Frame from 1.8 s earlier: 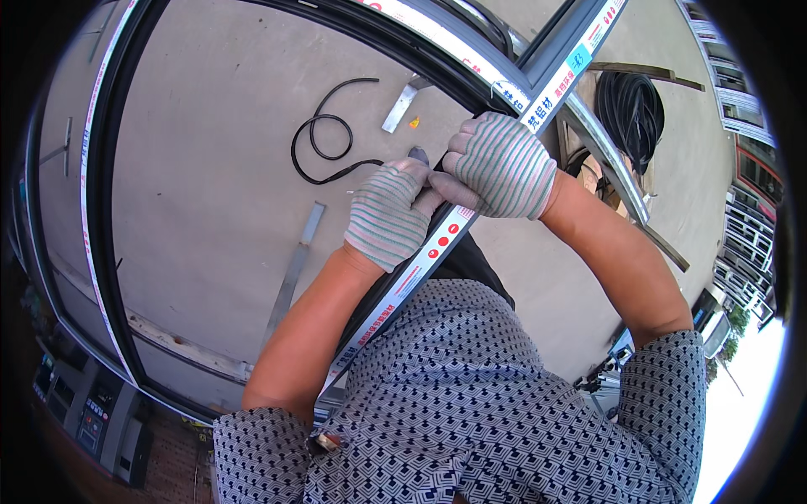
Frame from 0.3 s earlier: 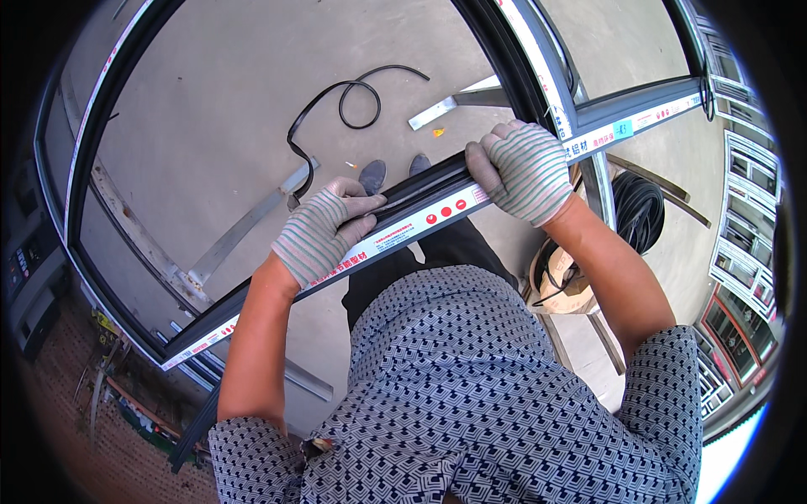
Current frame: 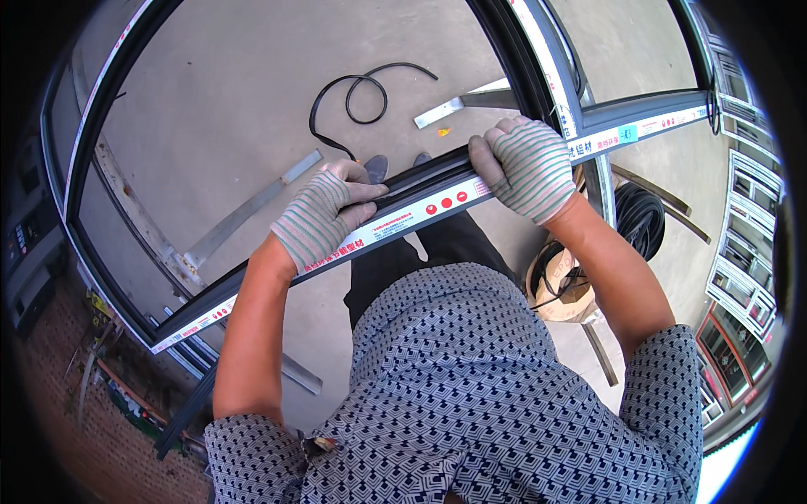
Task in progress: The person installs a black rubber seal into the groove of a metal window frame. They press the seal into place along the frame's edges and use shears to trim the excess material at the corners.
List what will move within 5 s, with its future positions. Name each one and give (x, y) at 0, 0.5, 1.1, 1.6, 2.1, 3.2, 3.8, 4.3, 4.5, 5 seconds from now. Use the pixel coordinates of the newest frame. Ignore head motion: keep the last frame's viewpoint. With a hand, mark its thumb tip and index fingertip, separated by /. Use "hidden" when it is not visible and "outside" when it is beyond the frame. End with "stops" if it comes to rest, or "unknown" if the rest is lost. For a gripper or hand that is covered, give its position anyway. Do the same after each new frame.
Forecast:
black rubber seal strip: (313, 129) (311, 140) (311, 131) (319, 132) (319, 136) (336, 127) (356, 120) (374, 106) (379, 103) (379, 98)
left hand: (368, 209)/(381, 190) (374, 213)/(387, 195) (377, 216)/(389, 198) (383, 209)/(389, 192) (388, 202)/(395, 190) (397, 204)/(407, 191) (400, 200)/(399, 188) (426, 185)/(407, 180) stops
right hand: (483, 150)/(490, 148) (455, 182)/(464, 175) (377, 222)/(408, 205) (387, 215)/(417, 201) (407, 200)/(441, 197) (471, 176)/(497, 173) (589, 96)/(591, 87) (572, 91)/(570, 117) (571, 94)/(570, 123) (563, 93)/(565, 124)

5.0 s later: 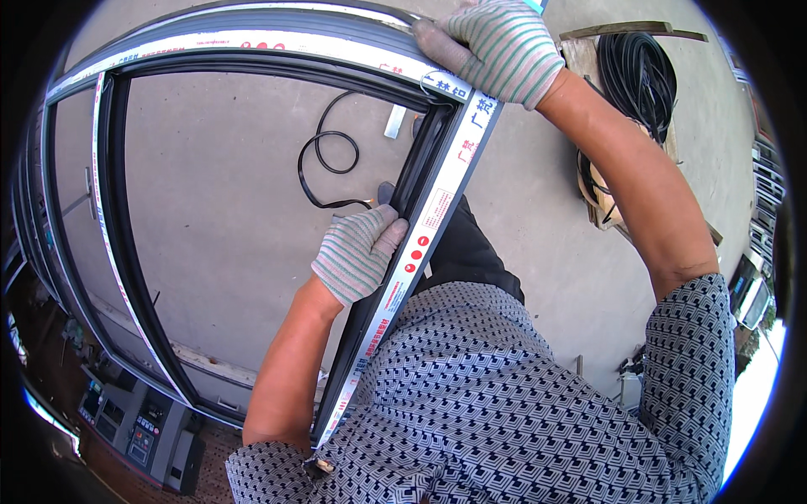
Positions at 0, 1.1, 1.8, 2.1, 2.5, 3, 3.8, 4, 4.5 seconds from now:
black rubber seal strip: (304, 186) (294, 189) (285, 195) (278, 206) (279, 207) (275, 232) (271, 261) (263, 273) (288, 281)
left hand: (400, 222)/(391, 219) (415, 194)/(405, 189) (421, 193)/(403, 186) (424, 179)/(406, 179) (442, 148)/(427, 145) (369, 216)/(370, 219) (338, 294)/(340, 291) (347, 306)/(345, 300) (342, 306)/(337, 300)
right hand: (422, 32)/(467, 52) (420, 57)/(466, 78) (422, 58)/(461, 75) (426, 49)/(439, 58) (434, 47)/(450, 56) (446, 58)/(457, 62) (458, 35)/(486, 47) (455, 32)/(468, 34) (361, 295)/(366, 278)

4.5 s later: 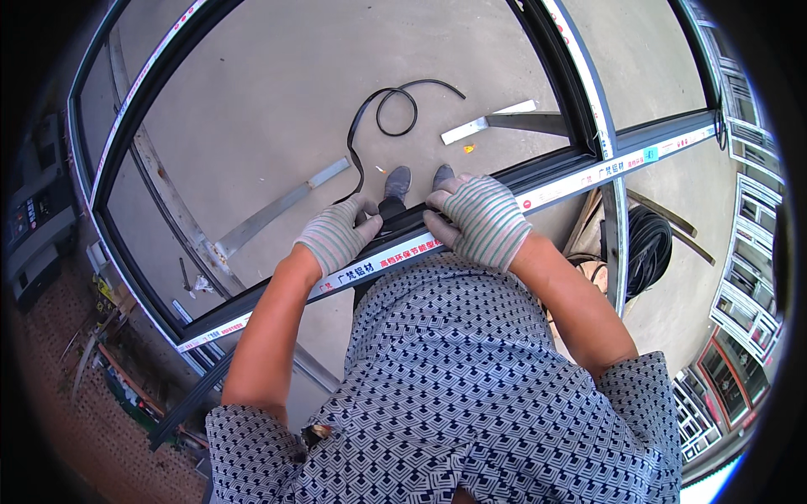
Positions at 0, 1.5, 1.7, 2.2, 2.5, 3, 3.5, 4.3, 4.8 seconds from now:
black rubber seal strip: (354, 154) (374, 192) (353, 190) (349, 184) (351, 184) (349, 185) (345, 183) (347, 180) (349, 177)
left hand: (379, 221)/(369, 214) (355, 263)/(368, 241) (354, 261)/(372, 243) (349, 259)/(369, 245) (345, 256)/(370, 241) (345, 250)/(372, 234) (390, 266)/(376, 226) (407, 252)/(396, 218) (411, 249)/(397, 219)
right hand: (433, 219)/(441, 210) (525, 196)/(529, 190) (494, 211)/(494, 200) (478, 214)/(478, 202) (456, 223)/(457, 207) (449, 231)/(446, 207) (449, 227)/(447, 202) (450, 217)/(447, 195) (450, 215)/(447, 194)

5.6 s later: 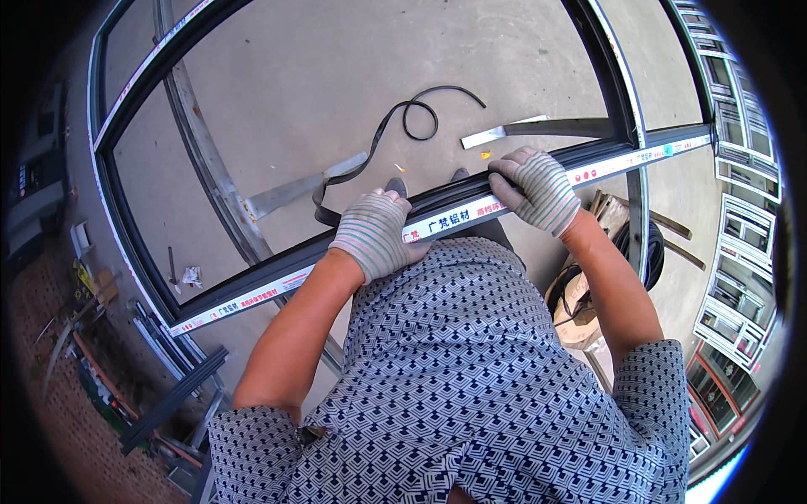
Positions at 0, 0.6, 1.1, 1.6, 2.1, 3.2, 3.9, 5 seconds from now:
black rubber seal strip: (345, 176) (327, 176) (309, 181) (301, 188) (301, 189) (301, 191) (304, 192) (277, 211)
metal window frame: (586, 175) (554, 165) (515, 169) (495, 187) (494, 191) (497, 197) (493, 202) (494, 207)
left hand: (423, 246)/(399, 218) (398, 249)/(371, 229) (383, 252)/(360, 229) (390, 250)/(364, 229) (411, 241)/(384, 218) (458, 230)/(429, 203) (483, 220)/(452, 195) (370, 257)/(350, 233)
right hand: (496, 183)/(497, 169) (503, 166)/(504, 162) (476, 181)/(477, 174) (464, 194)/(457, 183) (453, 195)/(449, 183) (508, 149)/(498, 149) (502, 161)/(504, 155) (538, 139)/(540, 144)

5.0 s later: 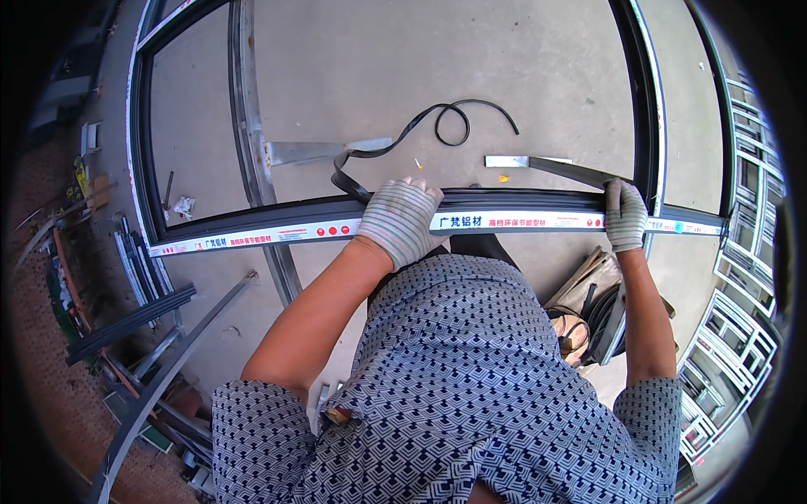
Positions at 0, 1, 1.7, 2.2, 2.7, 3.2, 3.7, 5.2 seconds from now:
black rubber seal strip: (359, 154) (341, 158) (352, 147) (313, 112) (415, 96) (314, 69) (113, 73) (44, 399)
metal window frame: (590, 223) (667, 279) stops
left hand: (444, 232)/(431, 203) (406, 207)/(392, 180) (311, 190)/(304, 193) (287, 112)/(322, 115) (399, 198)/(378, 181) (239, 12)/(335, 30) unknown
right hand: (611, 182)/(606, 186) (442, 209)/(447, 201) (348, 171)/(357, 159) (348, 194)/(343, 181) (403, 46)/(378, 72) (329, 162)/(330, 151) (420, 209)/(414, 194) (96, 117)/(118, 87)

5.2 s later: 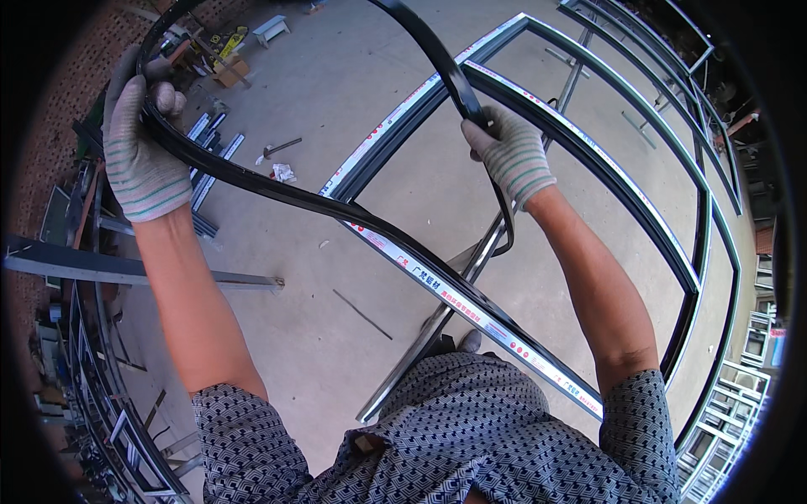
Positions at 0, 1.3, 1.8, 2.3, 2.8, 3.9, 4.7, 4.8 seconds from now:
black rubber seal strip: (177, 141) (363, 154) (462, 207) (477, 211) (406, 79) (469, 126) (431, 179) (437, 208)
left hand: (128, 92)/(139, 55) (336, 148)/(331, 132) (471, 253)/(494, 221) (413, 279)/(404, 237) (447, 185)/(427, 154) (296, 37)/(313, 40) (310, 108)/(306, 113) (340, 166)/(333, 164)
right hand: (462, 127)/(471, 125) (492, 297)/(493, 286) (504, 187)/(464, 208) (519, 81)/(516, 90) unknown

